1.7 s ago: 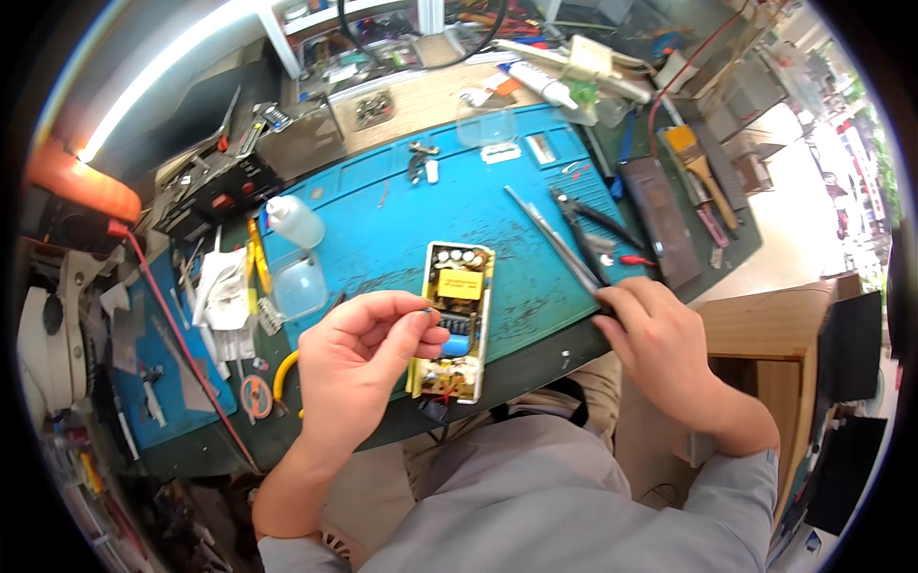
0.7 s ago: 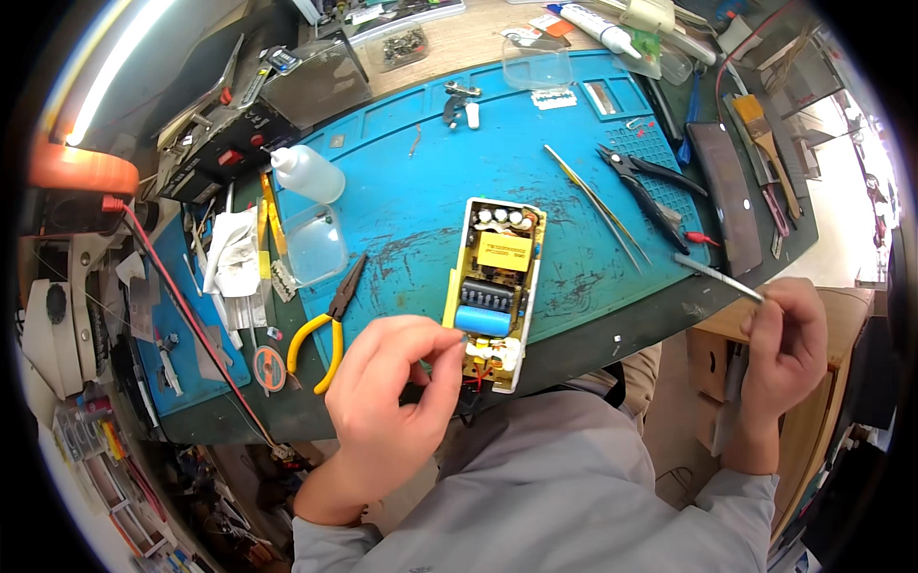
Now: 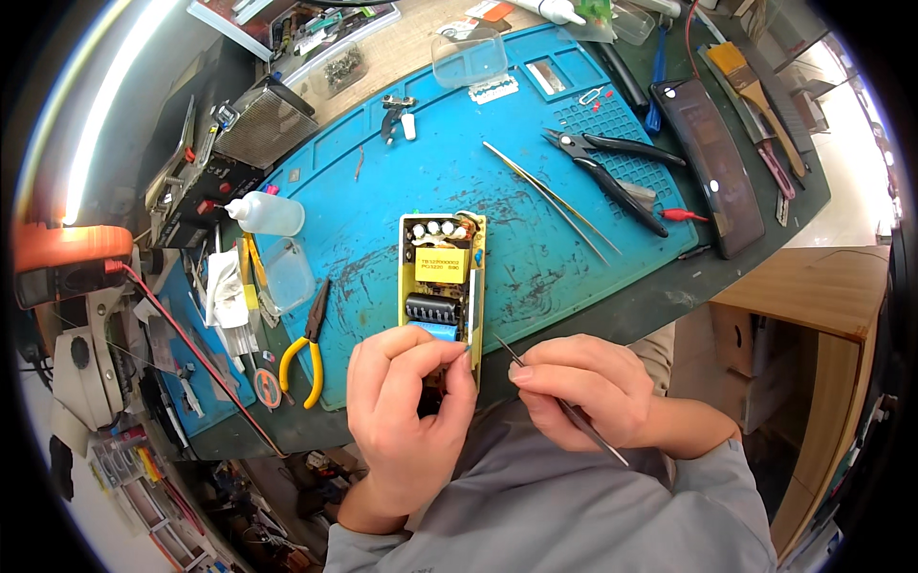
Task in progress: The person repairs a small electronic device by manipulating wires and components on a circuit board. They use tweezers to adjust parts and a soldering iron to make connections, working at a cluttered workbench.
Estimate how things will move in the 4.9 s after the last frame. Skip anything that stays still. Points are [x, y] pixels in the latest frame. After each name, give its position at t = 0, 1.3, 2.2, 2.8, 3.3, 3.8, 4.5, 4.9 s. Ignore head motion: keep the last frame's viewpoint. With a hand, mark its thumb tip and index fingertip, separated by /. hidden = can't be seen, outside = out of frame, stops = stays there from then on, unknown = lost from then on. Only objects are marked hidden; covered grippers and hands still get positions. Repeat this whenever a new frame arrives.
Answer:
silver metal scalpel: [562, 404] [553, 412] [552, 419] [553, 422] [555, 424] [552, 425] [557, 413] [558, 419]
tiny blue electronic component: [468, 350] [468, 355] [451, 363] stops
left hand: [458, 358]/[452, 351] [455, 364]/[453, 355] [448, 373]/[434, 362] [440, 363]/[435, 359] stops
right hand: [522, 384]/[515, 366] [518, 385]/[512, 372] [503, 395]/[499, 387] [507, 393]/[500, 383] [510, 397]/[503, 388] [508, 396]/[503, 386] [506, 396]/[505, 384] [512, 389]/[508, 379]

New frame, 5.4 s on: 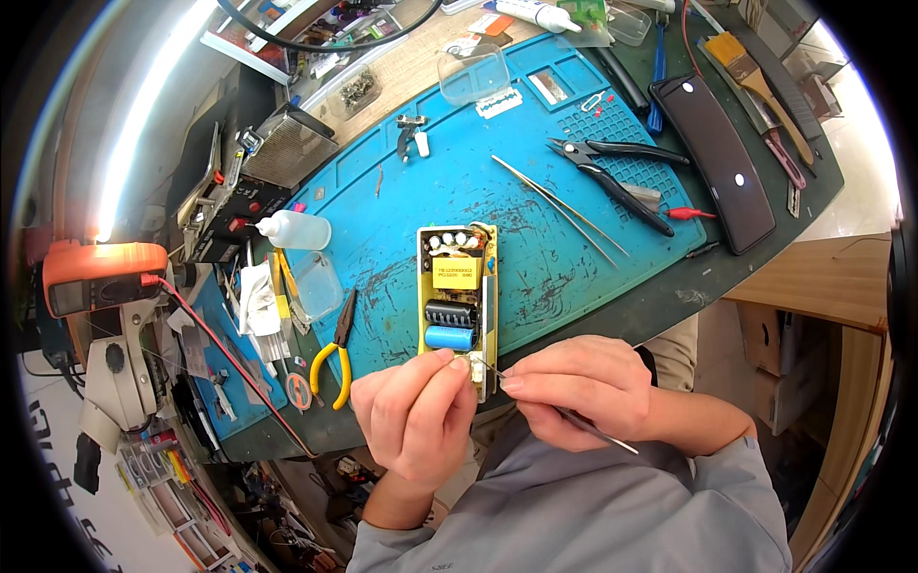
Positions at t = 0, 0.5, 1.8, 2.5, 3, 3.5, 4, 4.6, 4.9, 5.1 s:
open power supply circuit board with yellow transformer: [456, 305] [456, 305] [456, 305] [456, 305] [456, 305] [456, 305] [456, 305] [489, 317] stops
silver metal scalpel: [564, 411] [569, 408] hidden [572, 185] stops
long metal tweezers with yellow band: [559, 203] [559, 203] [530, 165] [507, 275] [506, 271] [511, 261] [556, 221] [565, 289] [571, 301] [574, 305]
tiny blue electronic component: [469, 361] [471, 361] [395, 338] [413, 318] [418, 322] [414, 313] [465, 283] [464, 301] [476, 303] [481, 305]
left hand: [453, 361]/[456, 362] [454, 359]/[459, 358] [385, 350]/[389, 325] [405, 333]/[403, 306] [411, 334]/[409, 313] [418, 336]/[408, 303] [450, 349]/[423, 317] [538, 404]/[477, 362] [530, 399]/[480, 363] [529, 397]/[478, 363]
right hand: [521, 391]/[513, 381] [526, 382]/[521, 369] [568, 205]/[560, 184] [473, 303]/[449, 280] [470, 297]/[447, 286] [477, 279]/[461, 270] [511, 254]/[502, 245] [512, 308]/[499, 289] [520, 316]/[507, 294] [524, 318]/[510, 295]

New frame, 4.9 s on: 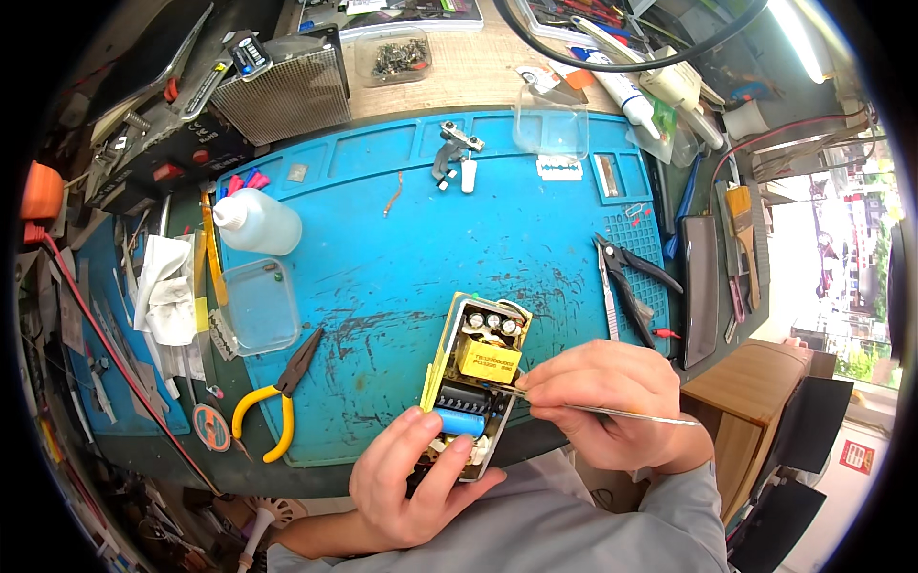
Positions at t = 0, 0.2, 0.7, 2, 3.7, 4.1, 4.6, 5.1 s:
long metal tweezers with yellow band: [595, 408] [593, 410] [593, 415] [578, 431] [581, 417] [582, 418] [581, 417] [584, 437]
left hand: [494, 467]/[465, 438] [494, 465]/[465, 439] [494, 472]/[463, 444] [488, 473]/[453, 440] [461, 445]/[468, 385] [462, 441]/[462, 378] [463, 448]/[457, 386] [466, 444]/[449, 384]
right hand: [531, 406]/[537, 391] [530, 407]/[537, 391] [528, 409]/[534, 393] [540, 429]/[526, 396] [525, 412]/[533, 389] [525, 410]/[535, 390] [526, 409]/[533, 390] [531, 415]/[538, 398]

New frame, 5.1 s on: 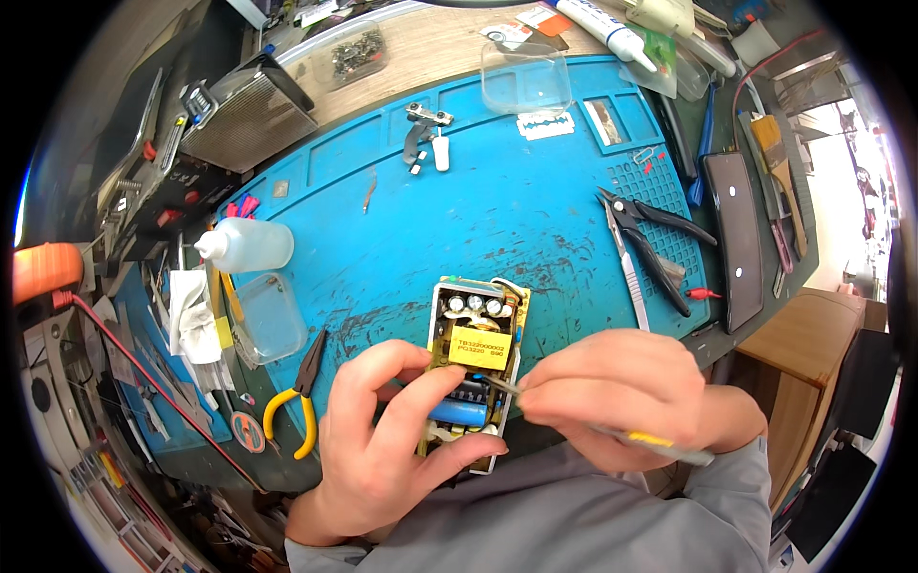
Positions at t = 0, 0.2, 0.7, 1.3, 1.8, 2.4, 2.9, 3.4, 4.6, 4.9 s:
long metal tweezers with yellow band: [598, 425] [604, 336] [582, 352] [583, 350] [578, 356] [580, 359] [640, 344] [592, 366] [627, 360] [616, 418]
tiny blue electronic component: [475, 377] [477, 389] [461, 388] [462, 385] [460, 388] [461, 390] [506, 375] [478, 406] [488, 379] [498, 377]
left hand: [484, 431]/[451, 373] [473, 418]/[433, 376] [455, 393]/[435, 387] [452, 390]/[441, 383] [452, 390]/[435, 392] [450, 393]/[431, 392] [468, 411]/[430, 386] [475, 408]/[458, 399] [470, 424]/[414, 382] [530, 472]/[424, 397]
right hand: [543, 401]/[540, 385] [574, 361]/[555, 340] [562, 367]/[533, 343] [564, 366]/[535, 339] [563, 368]/[536, 344] [564, 372]/[539, 347] [605, 364]/[586, 339] [570, 385]/[548, 363] [573, 386]/[568, 354] [553, 401]/[554, 395]

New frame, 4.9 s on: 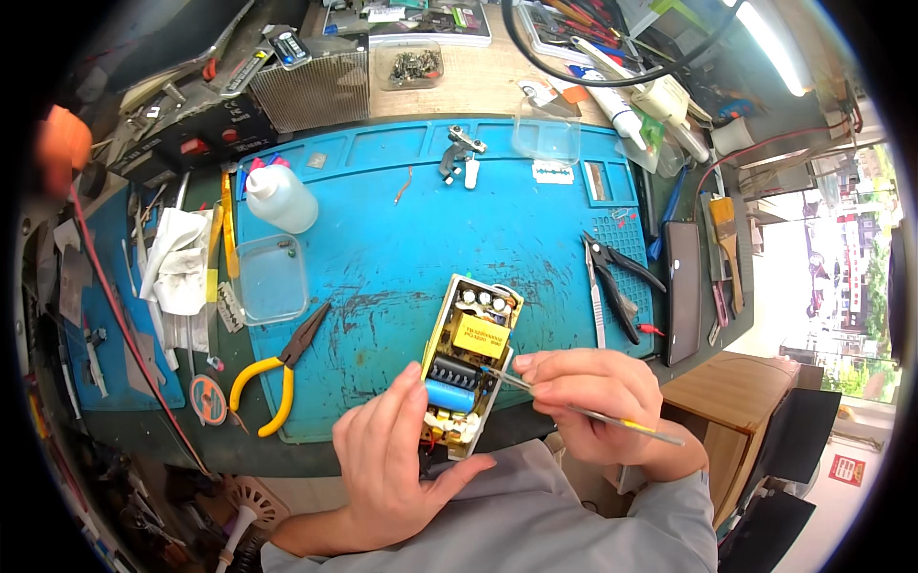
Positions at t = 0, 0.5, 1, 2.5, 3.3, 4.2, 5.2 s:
open power supply circuit board with yellow transformer: [466, 368] [467, 379] [461, 381] [450, 384] [456, 385] stops
long metal tweezers with yellow band: [585, 410] [573, 419] [568, 428] [556, 432] [547, 440] [567, 431] [565, 433]
left hand: [492, 470]/[414, 382] [490, 469]/[429, 405] [484, 477]/[422, 407] [470, 479]/[409, 409] [473, 469]/[413, 416] [480, 474]/[420, 413] [476, 477]/[416, 415]
right hand: [528, 396]/[537, 385] [528, 400]/[528, 386] [527, 402]/[527, 385] [528, 418]/[527, 383] [524, 427]/[525, 391] [541, 412]/[534, 383] [540, 415]/[530, 387]

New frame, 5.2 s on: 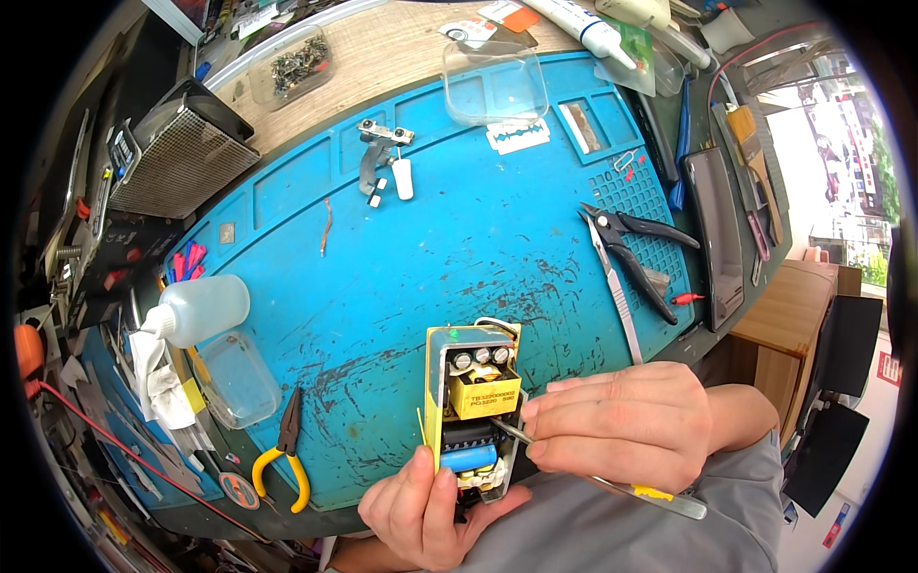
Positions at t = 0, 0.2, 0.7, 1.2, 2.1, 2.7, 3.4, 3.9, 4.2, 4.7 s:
open power supply circuit board with yellow transformer: [473, 417] [473, 417] [474, 418] [474, 419] [472, 420] [474, 420] [476, 420] [473, 414] [458, 413] [413, 439]
long metal tweezers with yellow band: [594, 477] [594, 476] [593, 478] [603, 471] [598, 476] [599, 474] [594, 483] [618, 462] [665, 419] [648, 386]
tiny blue electronic component: hidden hidden hidden hidden hidden hidden hidden [491, 422] [532, 417] [550, 386]
left hand: [517, 494]/[431, 468] [514, 493]/[431, 468] [517, 492]/[435, 473] [518, 493]/[431, 474] [519, 490]/[430, 477] [524, 486]/[432, 479] [523, 482]/[433, 480] [513, 494]/[430, 470] [511, 487]/[413, 460] [438, 500]/[344, 427]
right hand: [564, 456]/[546, 432] [561, 458]/[547, 433] [563, 462]/[547, 434] [568, 451]/[551, 429] [558, 465]/[550, 434] [564, 455]/[550, 431] [558, 462]/[546, 435] [567, 445]/[558, 426] [598, 427]/[608, 415] [587, 385]/[600, 376]

